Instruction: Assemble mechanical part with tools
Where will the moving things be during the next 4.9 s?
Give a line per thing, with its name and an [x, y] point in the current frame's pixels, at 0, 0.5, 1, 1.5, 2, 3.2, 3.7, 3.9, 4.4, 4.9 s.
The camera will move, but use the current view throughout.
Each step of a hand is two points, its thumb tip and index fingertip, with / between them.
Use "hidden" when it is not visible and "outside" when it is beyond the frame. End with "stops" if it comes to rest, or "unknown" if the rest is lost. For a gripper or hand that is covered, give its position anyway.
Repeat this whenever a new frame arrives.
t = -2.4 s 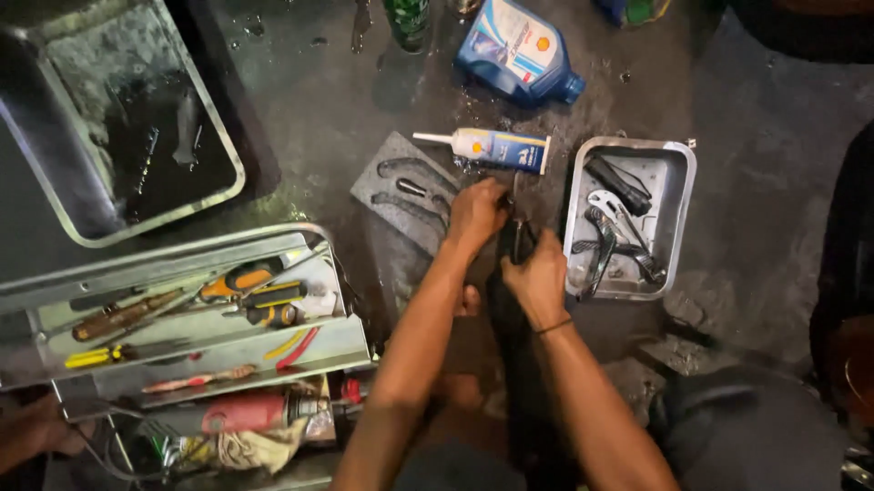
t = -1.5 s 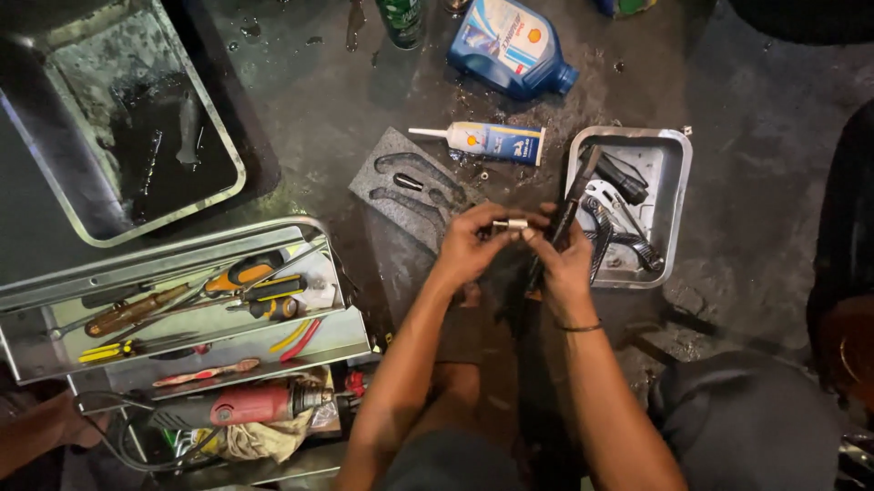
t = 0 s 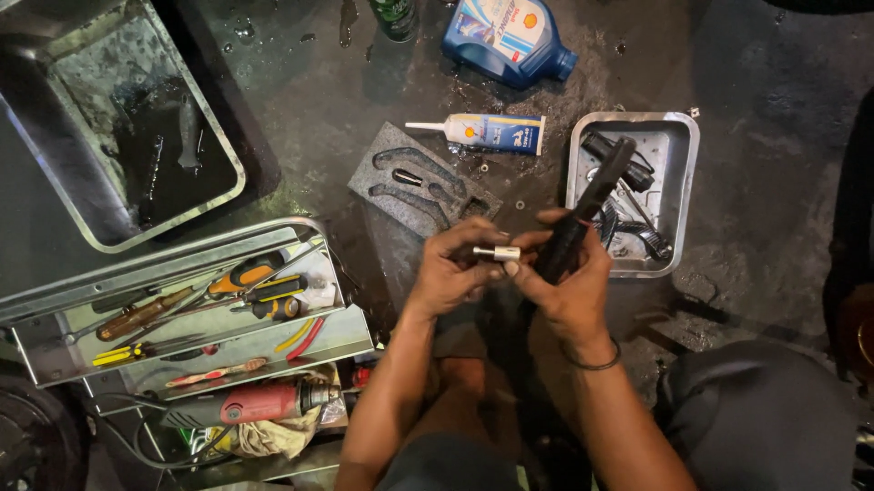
black-handled pliers: [587, 207] [569, 246] [649, 273] [639, 211] [646, 205] [658, 202] stops
small silver cylindrical adjuster: [504, 254] [512, 220] [540, 224] [512, 237] [522, 238] [627, 283] [545, 289] [542, 279] [554, 245] hidden
small silver hex key: hidden hidden [557, 210] hidden hidden [637, 311] [560, 301] [562, 288] [568, 260] [577, 243]
left hand: [506, 269]/[503, 235] [516, 227]/[509, 210] [549, 239]/[541, 213] [505, 232]/[500, 232] [523, 249]/[519, 237] [630, 294]/[642, 276] [559, 298]/[540, 290] [552, 288]/[538, 282] [560, 255]/[548, 249] [578, 218]/[553, 225]
right hand: [503, 264]/[540, 213] [537, 282]/[570, 245] [593, 302]/[629, 282] [616, 236]/[655, 225] [625, 234]/[667, 222] [629, 297]/[654, 218] [548, 308]/[546, 298] [547, 303]/[537, 289] [561, 264]/[565, 255] [568, 234]/[583, 243]

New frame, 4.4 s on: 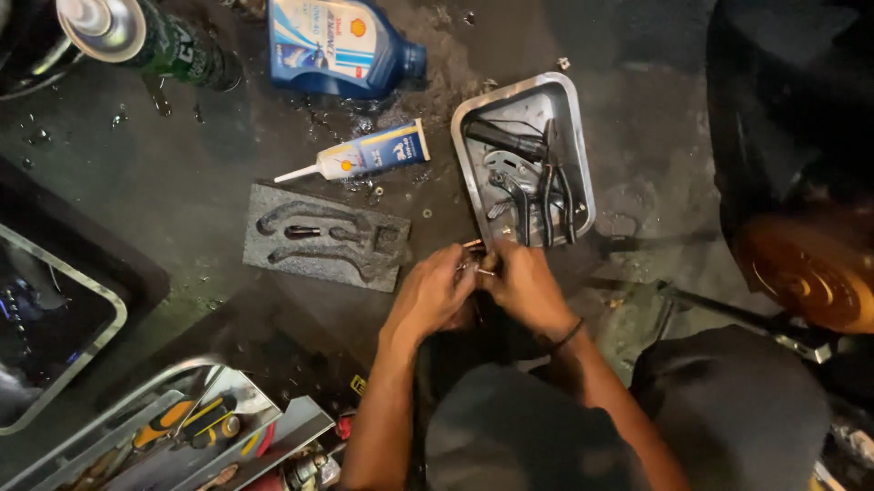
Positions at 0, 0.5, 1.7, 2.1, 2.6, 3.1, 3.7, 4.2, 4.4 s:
small silver cylindrical adjuster: [467, 266] hidden hidden hidden [500, 221] [519, 243] [520, 248] [519, 243] [515, 243]
small silver hex key: [486, 271] [491, 247] [552, 234] [536, 230] [558, 221] [546, 241] stops
left hand: [476, 275]/[463, 270] [480, 232]/[461, 242] [519, 242]/[520, 225] [507, 233]/[502, 193] [518, 231]/[510, 211] [518, 246]/[522, 231] [535, 259]/[533, 241] [536, 250]/[533, 230] [529, 251]/[529, 229]
right hand: [481, 279]/[483, 267] [480, 241]/[497, 244] [547, 240]/[543, 230] [536, 234]/[535, 211] [535, 239]/[540, 224] [534, 249]/[525, 255] [535, 239]/[536, 258] stops

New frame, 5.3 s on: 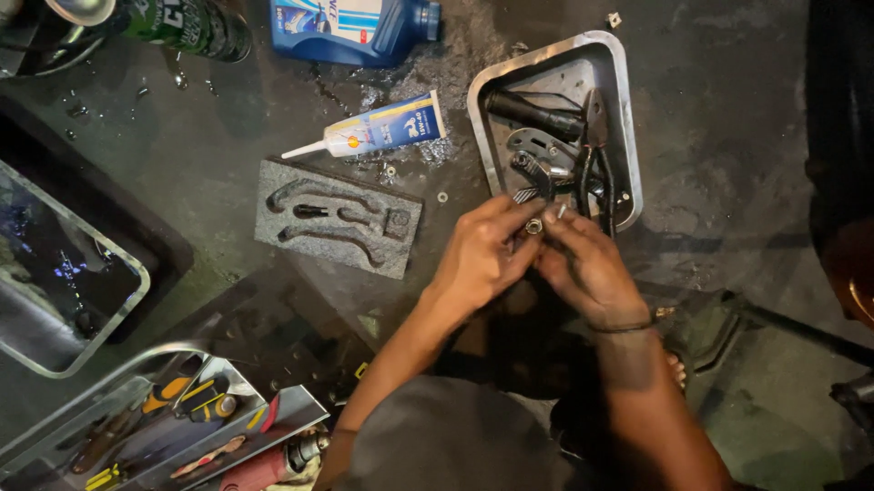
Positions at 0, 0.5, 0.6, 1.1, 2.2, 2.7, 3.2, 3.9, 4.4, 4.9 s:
small silver cylindrical adjuster: [534, 226] [629, 217] [642, 214] [640, 213] [607, 206] [575, 207] [563, 205] [545, 210] [538, 217] [530, 220]
small silver hex key: [561, 211] hidden hidden hidden [633, 201] [615, 201] [602, 205] [592, 228] [585, 235] [580, 243]
left hand: [538, 238]/[547, 212] [514, 216]/[519, 197] [517, 227]/[522, 216] [551, 232]/[546, 221] [552, 213]/[555, 199] [564, 219]/[559, 205] [555, 221]/[554, 204] [537, 219]/[528, 214] [540, 225]/[525, 217] [522, 222]/[512, 217]
right hand: [533, 260]/[535, 215] [634, 212]/[630, 217] [651, 208]/[645, 216] [652, 209]/[649, 214] [621, 202]/[617, 209] [597, 200]/[587, 202] [580, 203]/[569, 201] [570, 208]/[560, 212] [561, 217]/[551, 226] [549, 226]/[544, 231]

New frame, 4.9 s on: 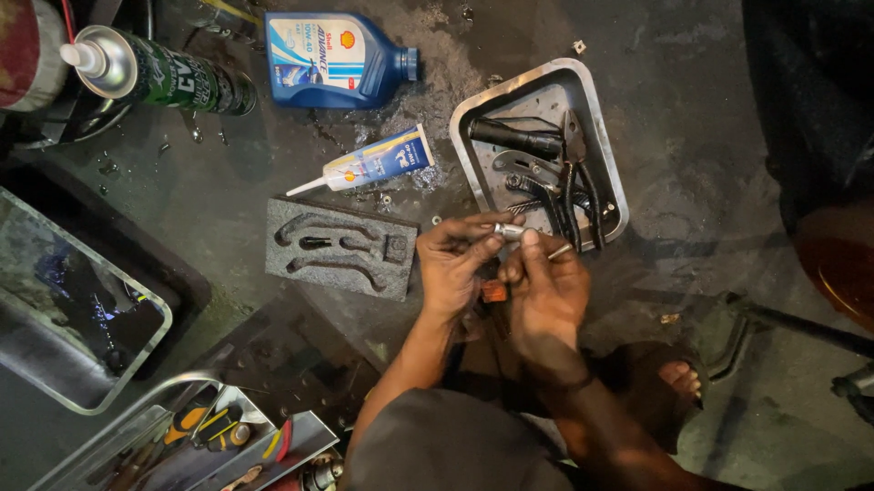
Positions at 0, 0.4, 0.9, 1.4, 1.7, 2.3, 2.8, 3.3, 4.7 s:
small silver cylindrical adjuster: [509, 232] [500, 235] [491, 231] [477, 223] [459, 215] [455, 209] [450, 208] [448, 210] [470, 204]
small silver hex key: [560, 251] [551, 256] [542, 245] [539, 243] [547, 197] hidden hidden hidden hidden
carbon-pattern brake lever: [544, 199] [544, 199] [544, 199] [544, 199] [544, 199] [544, 199] [519, 203] [531, 196] [489, 280]
left hand: [499, 234]/[490, 230] [496, 240]/[483, 233] [481, 233]/[469, 226] [462, 224]/[460, 219] [445, 219]/[442, 212] [442, 212]/[438, 206] [437, 212]/[430, 207] [436, 211]/[429, 205] [458, 205]/[456, 202]
right hand: [529, 237]/[525, 241] [518, 239]/[517, 245] [520, 233]/[508, 240] [519, 243]/[505, 235] [541, 208]/[544, 192] [520, 187]/[521, 181] [523, 187]/[512, 173] [524, 202]/[524, 177] [510, 235]/[497, 208]

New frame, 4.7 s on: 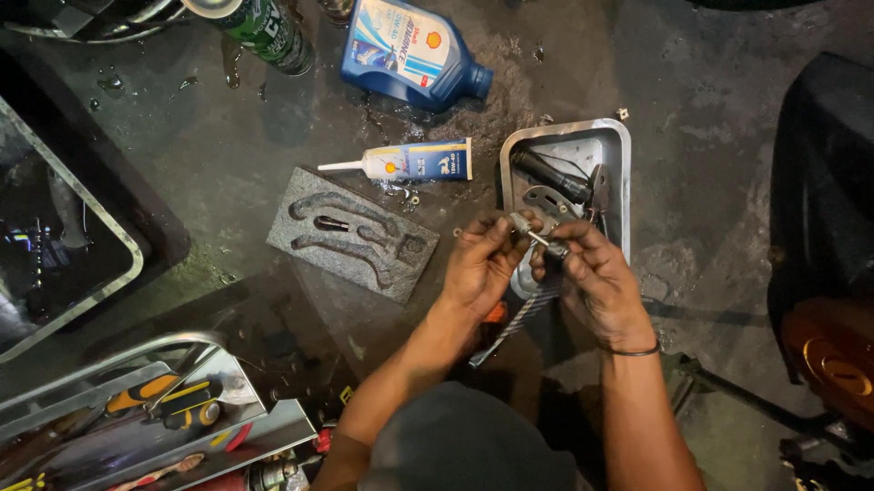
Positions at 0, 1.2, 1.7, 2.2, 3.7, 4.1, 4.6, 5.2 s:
small silver cylindrical adjuster: [519, 224] [536, 249] [534, 249] [531, 244] [533, 245] [532, 246] [536, 248] [536, 255]
carbon-pattern brake lever: [535, 297] [528, 311] [528, 313] [532, 308] [540, 312] [538, 314] [541, 316] [544, 320]
left hand: [507, 221]/[507, 219] [531, 256]/[512, 243] [535, 260]/[515, 245] [523, 251]/[510, 240] [525, 256]/[514, 242] [529, 257]/[517, 242] [528, 259]/[516, 241] [524, 262]/[519, 247]

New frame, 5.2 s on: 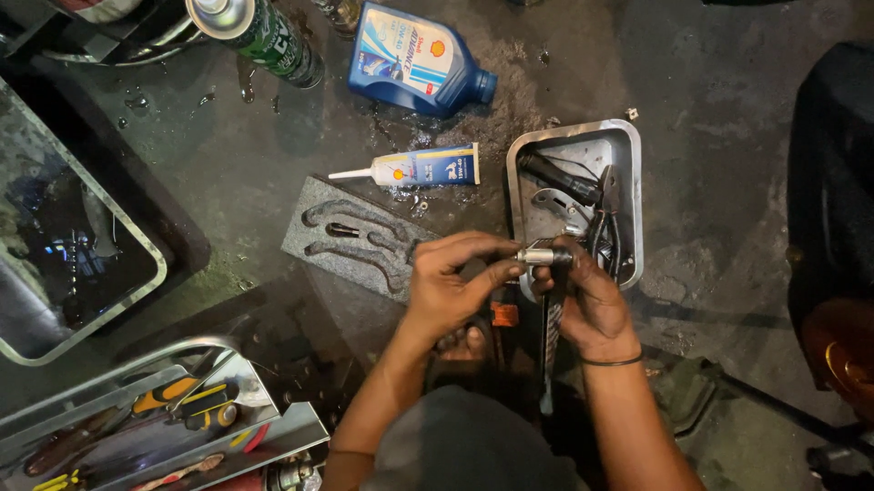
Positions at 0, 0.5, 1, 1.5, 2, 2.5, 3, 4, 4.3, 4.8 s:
small silver cylindrical adjuster: [537, 256] [537, 256] [544, 260] [545, 256] [549, 257] [546, 256] [546, 260] [565, 273] stops
carbon-pattern brake lever: [552, 322] [556, 319] [567, 325] [570, 326] [570, 325] [572, 326] [571, 330] [568, 350] stops
left hand: [521, 264]/[516, 249] [522, 268]/[517, 246] [532, 271]/[525, 253] [532, 268]/[530, 256] [533, 265]/[536, 254] [542, 271]/[536, 243] [530, 269]/[529, 260] [566, 279]/[555, 264] [561, 280]/[551, 263] [549, 277]/[546, 264]
right hand: [570, 260]/[554, 240] [568, 255]/[543, 235] [584, 263]/[548, 244] [583, 259]/[556, 240] [580, 255]/[556, 239] [581, 255]/[557, 237] [577, 259]/[554, 242] [573, 256]/[564, 252] [577, 255]/[565, 254] [592, 266]/[575, 239]

